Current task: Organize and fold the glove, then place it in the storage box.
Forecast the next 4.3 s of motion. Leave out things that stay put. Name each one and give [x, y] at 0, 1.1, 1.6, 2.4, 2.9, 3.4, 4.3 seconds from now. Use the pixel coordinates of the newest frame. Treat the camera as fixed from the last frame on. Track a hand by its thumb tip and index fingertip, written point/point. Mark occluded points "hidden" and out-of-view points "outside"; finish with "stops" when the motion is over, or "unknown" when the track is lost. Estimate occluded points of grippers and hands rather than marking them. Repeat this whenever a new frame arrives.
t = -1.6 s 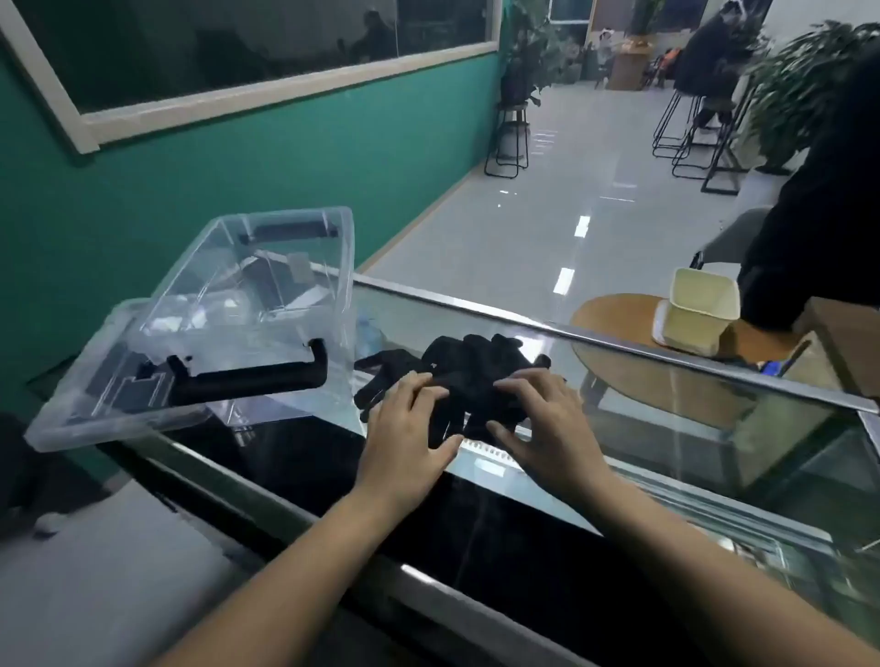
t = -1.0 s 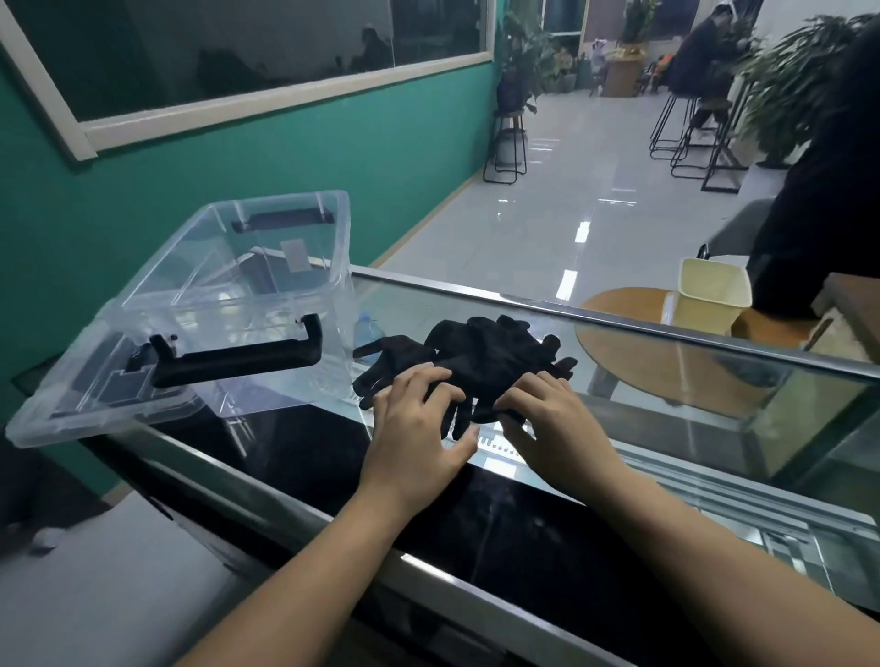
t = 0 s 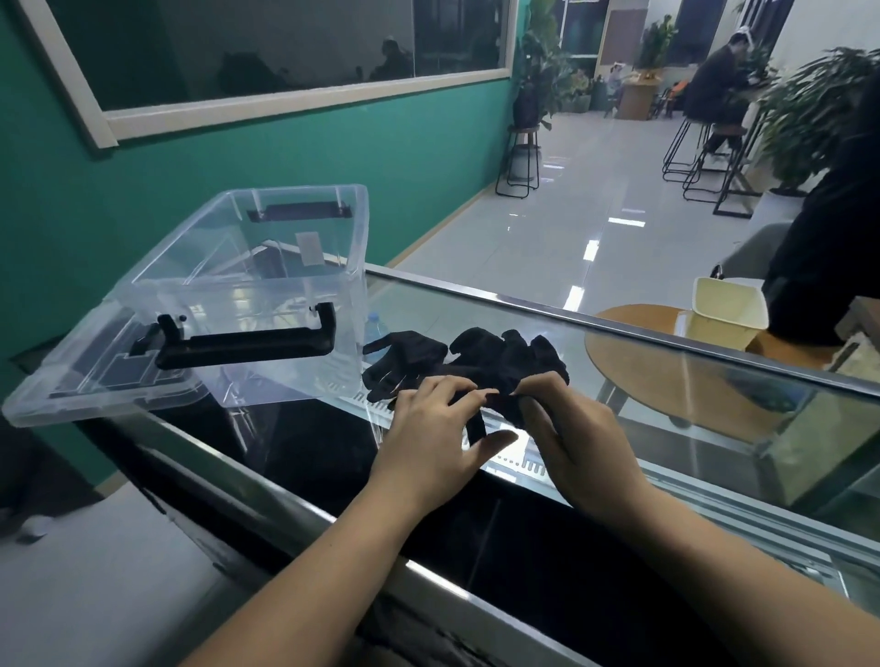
black knit glove: [492, 399] [538, 462] [539, 481] [552, 527] stops
black knit glove: [454, 381] [451, 399] [453, 401] [459, 400] [461, 391] [459, 390] [515, 408]
left hand: [512, 428]/[493, 393] [489, 487]/[498, 478] [521, 489]/[504, 478] [443, 409]/[454, 403] [459, 373]/[463, 348] [443, 383]/[454, 371] [502, 413]/[493, 393]
right hand: [528, 400]/[522, 398] [550, 398]/[534, 385] [543, 429]/[540, 426] [547, 424]/[538, 423] [545, 425]/[537, 427] [542, 425]/[534, 426] [529, 411]/[517, 411]

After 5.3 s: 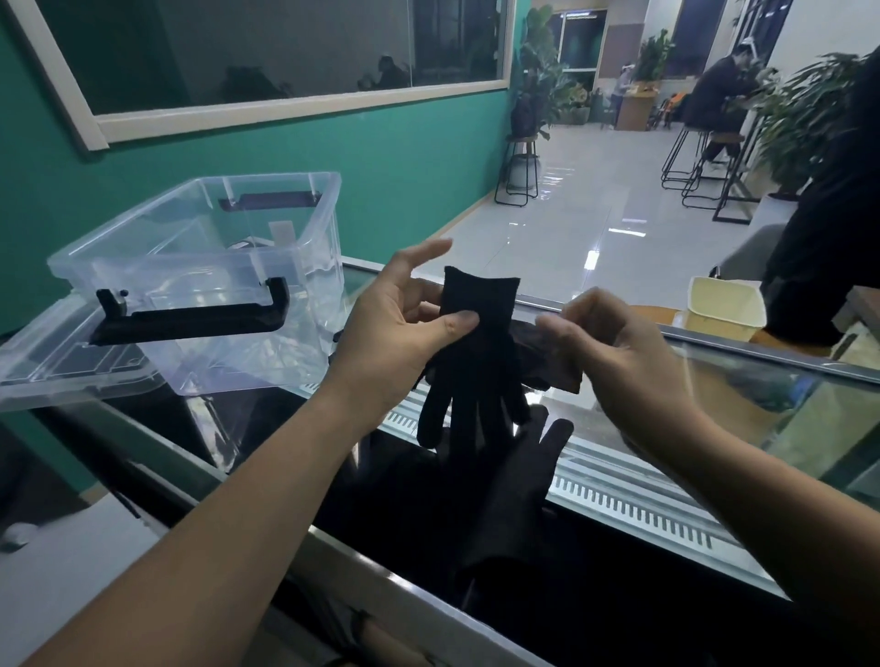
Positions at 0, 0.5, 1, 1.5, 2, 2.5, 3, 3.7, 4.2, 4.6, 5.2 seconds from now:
black knit glove: [502, 502] [502, 502] [502, 502] [502, 502] [502, 502] [502, 502] [502, 502] [502, 496] [501, 474] [493, 477] [494, 491]
black knit glove: [476, 351] [511, 345] [518, 408] [509, 443] [511, 453] [513, 463] [512, 468] [497, 476] [499, 462] [491, 466] [490, 479]
left hand: [474, 317]/[457, 249] [506, 341]/[503, 314] [517, 476]/[512, 462] [496, 526]/[511, 498] [507, 532]/[511, 529] [494, 525]/[524, 479] [497, 522]/[527, 476] [490, 544]/[487, 528] [475, 490]/[475, 488] [472, 471]/[459, 489] [492, 524]/[485, 484]
right hand: [543, 323]/[558, 345] [545, 309]/[446, 384] [554, 319]/[483, 361] [538, 342]/[493, 375] [538, 343]/[497, 368] [546, 336]/[522, 332] [562, 455]/[548, 420] [507, 569]/[496, 517] [519, 489]/[515, 460] [517, 488]/[523, 485] [508, 532]/[502, 490]

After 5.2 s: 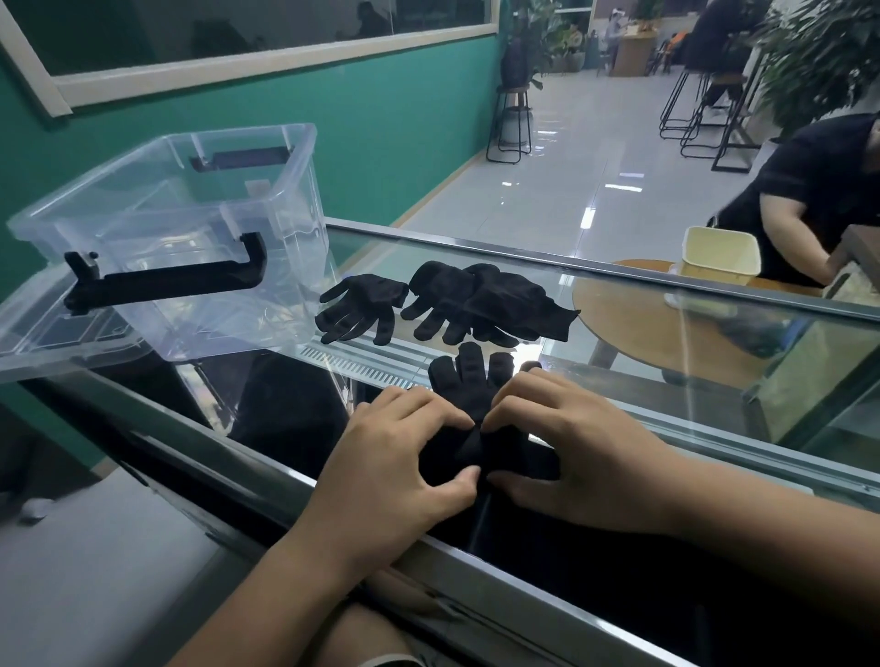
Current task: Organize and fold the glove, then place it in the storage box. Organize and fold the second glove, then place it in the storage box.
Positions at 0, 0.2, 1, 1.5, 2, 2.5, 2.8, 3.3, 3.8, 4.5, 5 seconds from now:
black knit glove: [477, 430] [477, 425] [477, 422] [478, 423] [480, 414] [495, 413] [500, 409] [325, 221] [200, 180] [225, 317] [225, 317]
black knit glove: [477, 424] [477, 420] [477, 416] [478, 419] [480, 410] [495, 410] [500, 406] [324, 214] [199, 175] [225, 314] [225, 314]
left hand: [479, 465]/[472, 429] [465, 440]/[468, 426] [447, 427]/[468, 421] [461, 445]/[471, 412] [448, 397]/[459, 390] [471, 428]/[491, 382] [457, 416]/[481, 385] [269, 209]/[286, 162] [192, 178]/[207, 160] [214, 185]/[220, 188] [320, 181]/[326, 176]
right hand: [496, 473]/[489, 434] [497, 440]/[494, 424] [507, 418]/[490, 413] [503, 438]/[485, 413] [504, 400]/[513, 391] [512, 394]/[513, 399] [515, 384]/[511, 399] [406, 375]/[407, 387] stops

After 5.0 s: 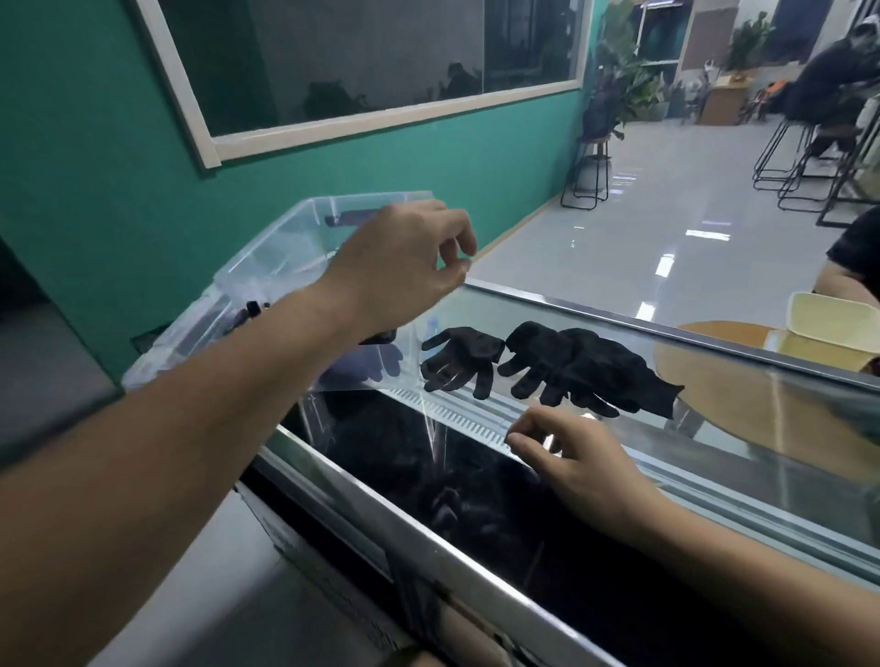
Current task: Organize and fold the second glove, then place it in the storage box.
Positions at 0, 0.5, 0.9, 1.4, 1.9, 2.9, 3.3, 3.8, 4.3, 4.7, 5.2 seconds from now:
black knit glove: [465, 355] [473, 349] [481, 390] [496, 429] [503, 443] [506, 451] [514, 461] [531, 475] [512, 498] stops
black knit glove: [613, 373] [613, 373] [613, 373] [613, 373] [613, 373] [613, 373] [592, 363] [594, 370] [582, 352] [536, 395] [527, 399]
left hand: [460, 260]/[465, 255] [492, 393]/[490, 372] [480, 421]/[477, 394] [501, 439]/[481, 446] [486, 437]/[479, 434] [493, 427]/[479, 423] [504, 450]/[504, 418] [509, 462]/[517, 416] [483, 426]/[487, 403] [535, 440]/[519, 411] [519, 435]/[514, 403]
right hand: [514, 440]/[517, 454] [520, 436]/[521, 450] [523, 428]/[524, 441] [552, 418]/[546, 402] [522, 454]/[516, 398] [514, 443]/[503, 407] [584, 388]/[581, 378] [617, 377]/[611, 373] [614, 337]/[591, 350] [545, 394]/[518, 407] [548, 394]/[518, 397]

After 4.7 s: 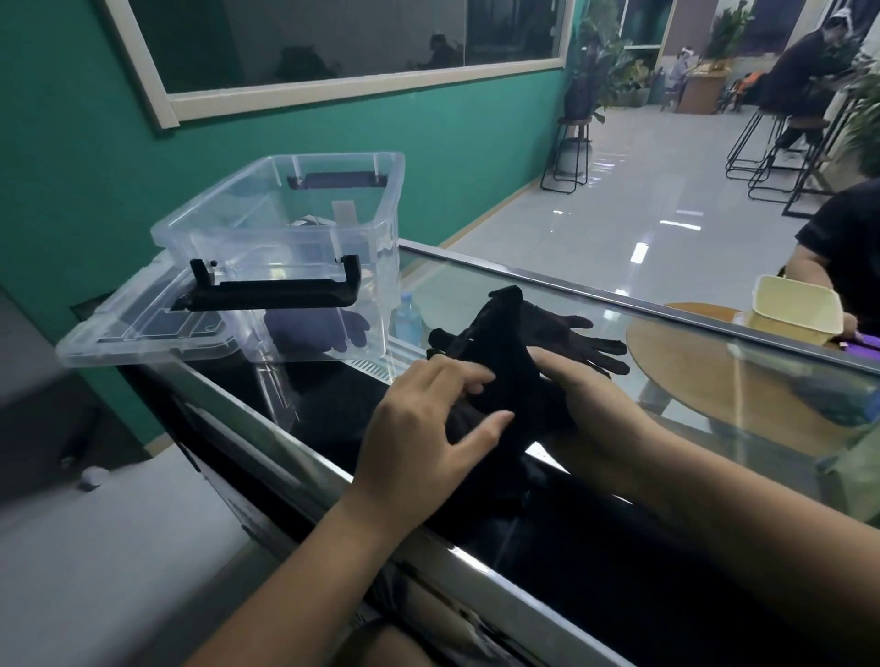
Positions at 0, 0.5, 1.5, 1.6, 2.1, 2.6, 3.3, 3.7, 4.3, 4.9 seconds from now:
black knit glove: [505, 364] [495, 369] [479, 319] [489, 325] [501, 368] [479, 407] [471, 418] [477, 422] [474, 430] [480, 430]
left hand: [500, 408]/[485, 378] [485, 403]/[480, 370] [465, 310]/[474, 292] [480, 309]/[483, 305] [489, 394]/[477, 373] [452, 483]/[478, 454] [461, 452]/[466, 441] [460, 452]/[474, 417] [453, 448]/[472, 406] [498, 461]/[497, 390]
right hand: [512, 361]/[485, 375] [515, 361]/[486, 365] [534, 311]/[484, 388] [530, 314]/[448, 397] [542, 286]/[460, 341] [519, 300]/[466, 360] [520, 302]/[469, 355] [521, 307]/[461, 351] [500, 367]/[503, 319] [503, 400]/[491, 367]

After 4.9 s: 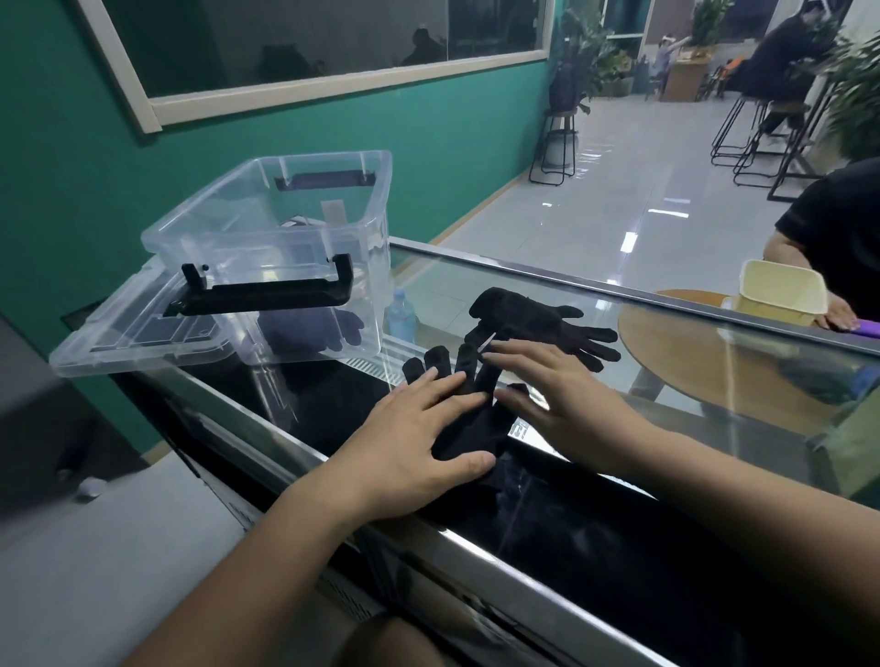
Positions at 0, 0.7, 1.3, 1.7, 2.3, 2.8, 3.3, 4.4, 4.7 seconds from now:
black knit glove: [476, 432] [470, 437] [467, 437] [458, 418] [462, 423] [465, 430] [458, 421] stops
black knit glove: [476, 421] [470, 426] [465, 429] [458, 413] [462, 416] [464, 423] stops
left hand: [494, 450]/[491, 382] [487, 485]/[475, 442] [465, 454]/[459, 442] [453, 427]/[448, 410] [442, 432]/[451, 429] [459, 442]/[453, 429] [442, 412]/[441, 423] [445, 428]/[447, 409] [428, 405]/[427, 423]
right hand: [498, 391]/[484, 359] [495, 415]/[477, 405] [474, 470]/[474, 437] [477, 415]/[493, 424] [480, 424]/[484, 417] [479, 451]/[473, 429] [477, 417]/[483, 415] [484, 431]/[473, 411] [485, 415]/[488, 415]

